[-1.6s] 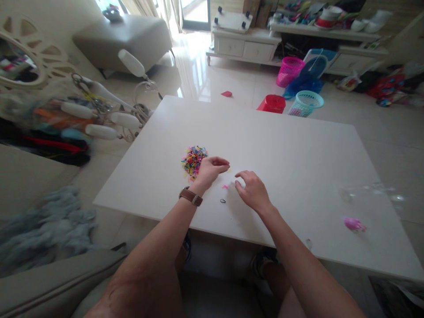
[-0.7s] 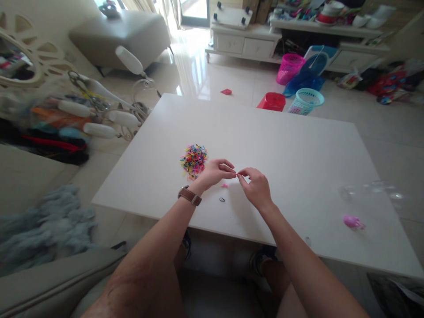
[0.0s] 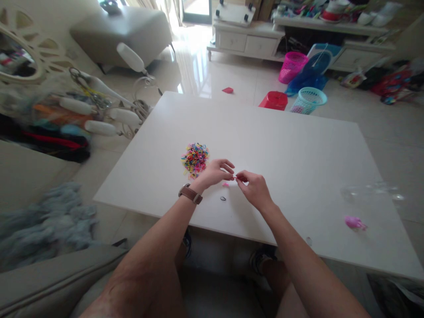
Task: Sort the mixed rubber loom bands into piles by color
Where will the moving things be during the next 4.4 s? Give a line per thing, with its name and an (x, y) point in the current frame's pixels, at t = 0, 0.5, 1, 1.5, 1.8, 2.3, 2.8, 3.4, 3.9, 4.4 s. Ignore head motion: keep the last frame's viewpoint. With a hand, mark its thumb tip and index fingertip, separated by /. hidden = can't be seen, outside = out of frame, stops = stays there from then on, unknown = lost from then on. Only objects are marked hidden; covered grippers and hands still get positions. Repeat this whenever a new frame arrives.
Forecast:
coral-red loom band: (235, 178) (229, 191) (220, 214) stops
pink loom band: hidden hidden hidden hidden hidden hidden hidden (236, 173) (228, 181) (228, 184)
left hand: (234, 178)/(235, 170) (228, 170)/(228, 168) (227, 170)/(228, 170) (233, 180)/(228, 173) (227, 183)/(215, 168) (223, 180)/(207, 164) (224, 168)/(215, 153) (235, 174)/(236, 169) (224, 180)/(230, 178) (224, 183)/(228, 184)
right hand: (238, 179)/(234, 181) (235, 191)/(231, 194) (227, 211)/(223, 216) (226, 213)/(223, 214) (227, 204)/(219, 204) (227, 204)/(220, 205) (228, 198)/(226, 202) (238, 176)/(235, 175) (236, 180)/(234, 177) (236, 181)/(234, 181)

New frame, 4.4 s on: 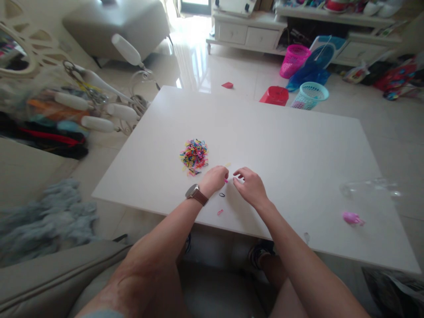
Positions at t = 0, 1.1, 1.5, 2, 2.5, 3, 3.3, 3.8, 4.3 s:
red loom band: hidden hidden hidden (216, 162) (227, 167) (232, 174) (240, 195) (257, 247) (290, 254)
left hand: (223, 179)/(227, 180) (200, 167)/(201, 165) (200, 165)/(201, 164) (211, 164)/(213, 164) (223, 169)/(226, 171) (228, 174)/(232, 175) (236, 193)/(240, 194) (247, 244)/(254, 246) (281, 247)/(287, 249)
right hand: (235, 178)/(233, 178) (235, 178)/(233, 180) (235, 178)/(233, 180) (234, 179)/(232, 180) (231, 183)/(224, 174) (236, 187)/(230, 179) (243, 201)/(238, 203) (261, 264)/(257, 252) (297, 261)/(291, 263)

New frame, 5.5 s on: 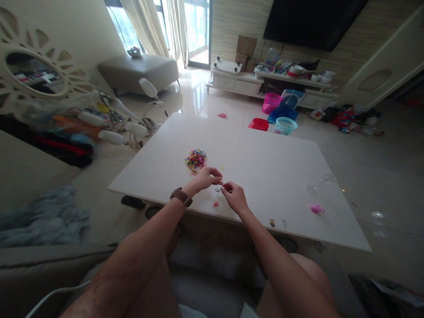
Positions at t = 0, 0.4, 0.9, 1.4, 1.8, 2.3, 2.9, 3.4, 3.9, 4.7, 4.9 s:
coral-red loom band: (216, 204) (216, 204) (216, 204) (216, 204) (216, 204) (216, 204) (217, 203) (217, 202) (217, 204) (242, 198) (243, 197)
red loom band: (222, 184) (224, 183) (225, 183) (222, 188) (218, 200) (219, 201) (219, 199) (219, 200) (218, 204) (243, 198) (244, 197)
left hand: (223, 179)/(222, 179) (229, 182)/(225, 181) (224, 184)/(224, 183) (221, 188)/(219, 190) (217, 199)/(217, 201) (215, 205)/(215, 203) (214, 204)/(215, 205) (216, 201)/(217, 201) (214, 204)/(215, 205) (239, 196)/(240, 199) (242, 196)/(243, 197)
right hand: (221, 188)/(221, 188) (222, 183)/(224, 183) (224, 185)/(227, 184) (223, 188)/(227, 184) (228, 187)/(230, 183) (232, 185)/(232, 182) (244, 183)/(244, 182) (242, 183)/(242, 184) (242, 183)/(242, 184) (259, 180)/(258, 182) (264, 181)/(263, 183)

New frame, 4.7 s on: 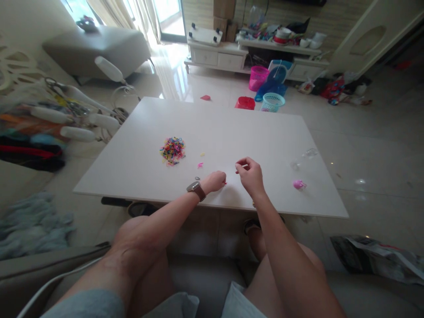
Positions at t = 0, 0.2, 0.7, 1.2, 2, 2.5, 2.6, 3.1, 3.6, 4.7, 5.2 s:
left hand: (222, 182)/(224, 185) (225, 182)/(226, 182) (228, 175)/(226, 174) (226, 180)/(227, 179) (201, 166)/(203, 164) (168, 168)/(169, 165) (169, 170)/(171, 166) (169, 167)/(169, 165) (168, 168)/(169, 167) (165, 167)/(166, 167) (164, 164)/(165, 165)
right hand: (236, 164)/(236, 166) (241, 164)/(241, 166) (241, 163)/(241, 165) (239, 164)/(238, 166) (235, 167)/(234, 170) (223, 172)/(222, 175) (221, 173)/(221, 175) (223, 174)/(222, 177) (222, 175)/(221, 178) stops

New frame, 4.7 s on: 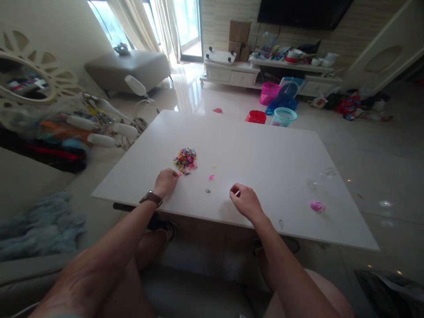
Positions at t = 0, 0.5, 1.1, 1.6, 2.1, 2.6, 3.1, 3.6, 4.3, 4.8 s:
yellow loom band: hidden hidden hidden hidden hidden (199, 176) (208, 178) (215, 179) (215, 175) (211, 168)
pink loom band: hidden hidden hidden hidden (179, 173) (200, 177) (208, 179) (215, 180) (216, 176) (213, 171)
left hand: (176, 177)/(178, 177) (176, 174)/(177, 174) (175, 178)/(177, 174) (176, 178)/(178, 176) (177, 174)/(179, 175) (200, 178)/(199, 178) (208, 179)/(209, 180) (215, 178)/(216, 179) (216, 176)/(216, 178) (214, 171)/(214, 173)
right hand: (232, 193)/(231, 195) (232, 193)/(230, 196) (233, 193)/(231, 196) (233, 195)/(231, 198) (235, 197)/(232, 199) (234, 199)/(232, 201) (232, 200)/(231, 201) (230, 199)/(227, 198) (221, 182)/(219, 177) (213, 168)/(213, 170)

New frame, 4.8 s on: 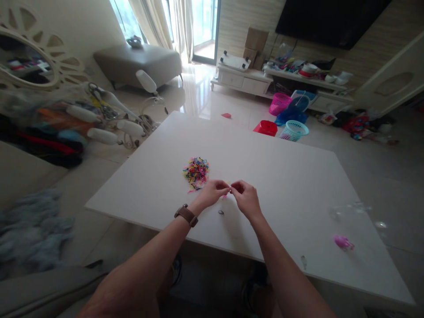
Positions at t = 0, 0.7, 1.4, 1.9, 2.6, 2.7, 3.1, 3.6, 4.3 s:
yellow loom band: (230, 188) (237, 194) (239, 193) (238, 189) (230, 181) stops
left hand: (230, 190)/(230, 192) (236, 195)/(238, 193) (224, 194)/(224, 194) (234, 190)/(234, 192) (225, 183)/(225, 182) (226, 182)/(226, 180) (227, 191)/(230, 191) (226, 194)/(229, 187) (214, 185)/(208, 183)
right hand: (230, 188)/(230, 189) (237, 192)/(238, 191) (239, 192)/(236, 193) (237, 191)/(234, 192) (239, 194)/(237, 194) (240, 195)/(238, 195) (240, 196)/(237, 198) (236, 196)/(233, 198) (237, 197)/(235, 200)

